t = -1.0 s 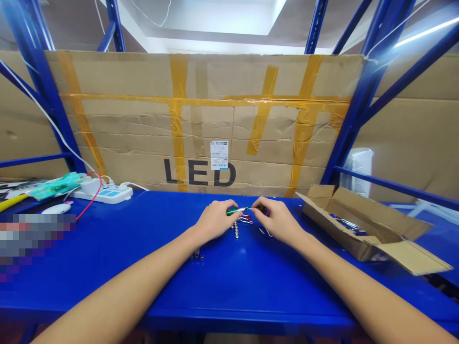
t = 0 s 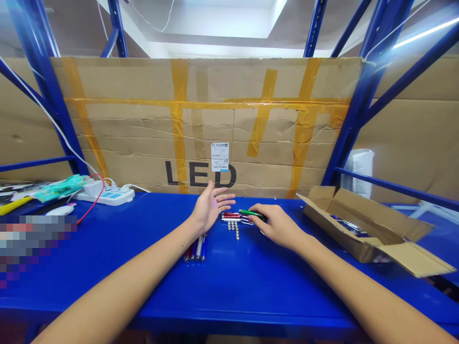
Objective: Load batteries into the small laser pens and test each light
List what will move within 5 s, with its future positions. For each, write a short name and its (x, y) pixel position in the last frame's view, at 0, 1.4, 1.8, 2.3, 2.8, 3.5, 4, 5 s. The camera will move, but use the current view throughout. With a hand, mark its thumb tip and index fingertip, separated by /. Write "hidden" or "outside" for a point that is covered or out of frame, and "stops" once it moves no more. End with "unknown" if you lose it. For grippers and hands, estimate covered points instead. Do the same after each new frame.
green laser pen: (250, 213) (255, 209) (255, 210) (256, 208) stops
left hand: (210, 179)/(229, 188) (217, 183)/(230, 190) (218, 183)/(230, 189) (218, 184)/(231, 190) (218, 184)/(231, 191) (216, 183)/(231, 190) (211, 181)/(229, 189) (213, 181)/(231, 191)
right hand: (250, 216)/(247, 217) (254, 211)/(254, 216) (255, 211)/(255, 217) (256, 210)/(256, 216) (256, 211)/(254, 215) (255, 211)/(255, 216) (255, 210)/(251, 211) (256, 208)/(253, 209)

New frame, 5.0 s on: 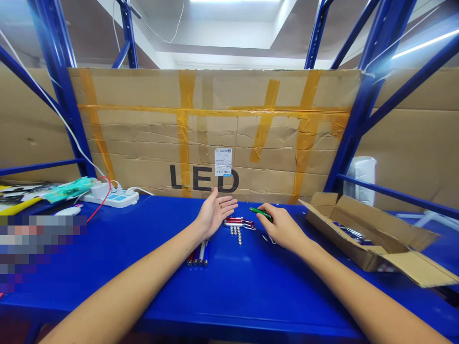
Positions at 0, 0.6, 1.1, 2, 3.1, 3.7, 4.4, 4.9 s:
green laser pen: (260, 211) (259, 213) (259, 212) (236, 207) (236, 216) stops
left hand: (217, 186)/(234, 195) (217, 187)/(234, 195) (226, 188)/(239, 199) (229, 207)/(231, 207) (228, 214)/(232, 215) (219, 211)/(222, 213) (209, 237)/(208, 232) (214, 239)/(209, 231)
right hand: (258, 213)/(256, 214) (258, 215)/(253, 215) (257, 214)/(250, 211) (250, 212)/(245, 210) (249, 216)/(245, 220) (251, 215)/(248, 220) (213, 275)/(200, 260) (216, 265)/(216, 261)

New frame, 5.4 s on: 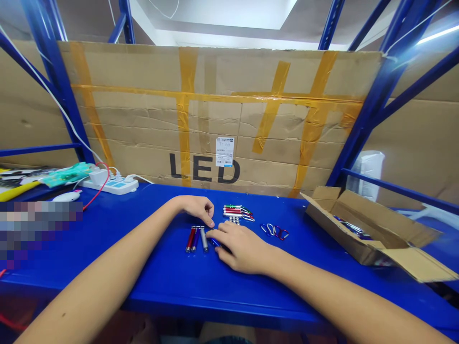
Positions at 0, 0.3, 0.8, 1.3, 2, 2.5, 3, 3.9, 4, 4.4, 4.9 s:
blue laser pen: (214, 243) (217, 243) (254, 207) (252, 203) (257, 203) (249, 209) (248, 210) (254, 210) (252, 208) (250, 210) (248, 214)
silver button battery: (238, 225) (238, 225) (238, 225) hidden hidden (239, 213) (244, 202) hidden hidden hidden hidden
silver button battery: (242, 231) (242, 231) (242, 231) (242, 231) (242, 231) (242, 231) (242, 231) (242, 231) (243, 233) (241, 230) (251, 208)
left hand: (213, 227)/(208, 220) (213, 228)/(208, 220) (228, 225)/(222, 221) (241, 231)/(240, 234) (238, 229)/(242, 233) (238, 216)/(239, 218) (243, 204)/(245, 204) (236, 232)/(244, 236) (236, 232)/(244, 237) (235, 232)/(235, 232) (247, 211)/(251, 212)
right hand: (217, 249)/(208, 239) (222, 251)/(215, 246) (263, 204)/(258, 212) (261, 203)/(255, 210) (263, 205)/(259, 209) (253, 218)/(251, 212) (250, 220)/(249, 214) (256, 215)/(251, 212) (255, 215)/(251, 212) (256, 216)/(250, 214) (252, 220)/(248, 216)

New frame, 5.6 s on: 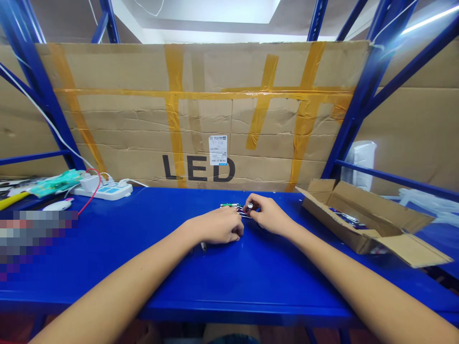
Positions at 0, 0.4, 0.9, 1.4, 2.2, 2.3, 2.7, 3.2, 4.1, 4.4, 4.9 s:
silver button battery: (239, 235) (241, 208) (246, 208) hidden hidden hidden hidden hidden hidden hidden hidden
small silver pen end cap: (218, 232) (218, 232) (218, 232) (218, 232) (235, 205) (236, 206) (237, 203) (240, 205) (241, 204) (244, 202) hidden
left hand: (237, 236)/(239, 242) (239, 213)/(243, 213) (242, 209)/(248, 211) (228, 213)/(232, 216) (231, 207)/(234, 209) (231, 207)/(234, 209) (235, 206)/(237, 205) (240, 210)/(239, 210) (240, 207)/(240, 208) (243, 205)/(242, 208) (244, 210)/(245, 213)
right hand: (253, 212)/(247, 210) (252, 215)/(247, 214) (250, 218)/(245, 215) (250, 215)/(248, 211) (244, 214)/(241, 219) (243, 212)/(239, 216) (245, 211)/(240, 205) (247, 205)/(243, 210) (248, 208)/(246, 208) (250, 204)/(250, 207) (250, 208)/(250, 211)

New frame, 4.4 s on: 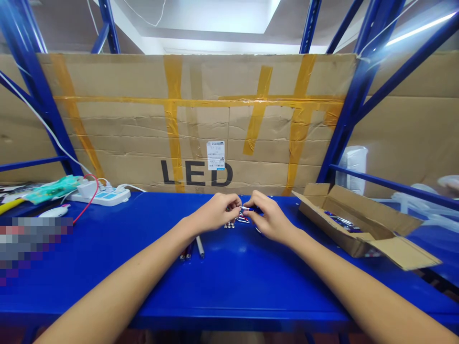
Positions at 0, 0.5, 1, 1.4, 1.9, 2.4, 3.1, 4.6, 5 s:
blue laser pen: (245, 208) (244, 211) (243, 211) (244, 194) (228, 201) (231, 209) stops
small metal carabiner clip: hidden hidden hidden (259, 230) (256, 230) (242, 215) (243, 211) stops
left hand: (240, 210)/(240, 213) (241, 214)/(242, 218) (242, 213)/(242, 215) (235, 198)/(232, 198) (226, 193)/(221, 194) (239, 213)/(240, 206) (241, 211)/(240, 215) (236, 208)/(235, 211) (241, 212)/(238, 216)
right hand: (247, 209)/(247, 212) (247, 213)/(247, 216) (247, 211)/(244, 216) (258, 201)/(258, 209) (257, 232)/(260, 233) (247, 217)/(247, 221) (243, 210)/(248, 212) (240, 206)/(244, 210) (242, 210)/(247, 212)

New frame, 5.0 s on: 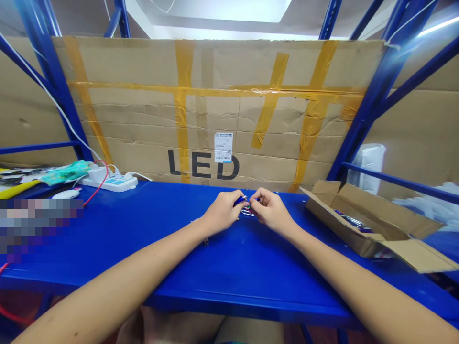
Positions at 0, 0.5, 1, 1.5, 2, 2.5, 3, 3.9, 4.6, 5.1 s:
blue laser pen: (240, 200) (244, 201) (243, 201) (239, 195) (249, 199) (247, 199) (247, 198) (245, 198) (251, 194) (251, 193)
left hand: (248, 203)/(244, 207) (245, 204)/(245, 199) (243, 203)/(246, 202) (235, 197)/(237, 194) (244, 195)/(247, 193) (212, 167)/(233, 177) stops
right hand: (249, 201)/(253, 204) (253, 202)/(254, 207) (252, 204)/(252, 209) (250, 199)/(250, 198) (249, 202)/(241, 199) (249, 202)/(245, 202) (250, 202)/(244, 200) (249, 202)/(243, 199) (254, 198)/(248, 195) (254, 198)/(247, 193)

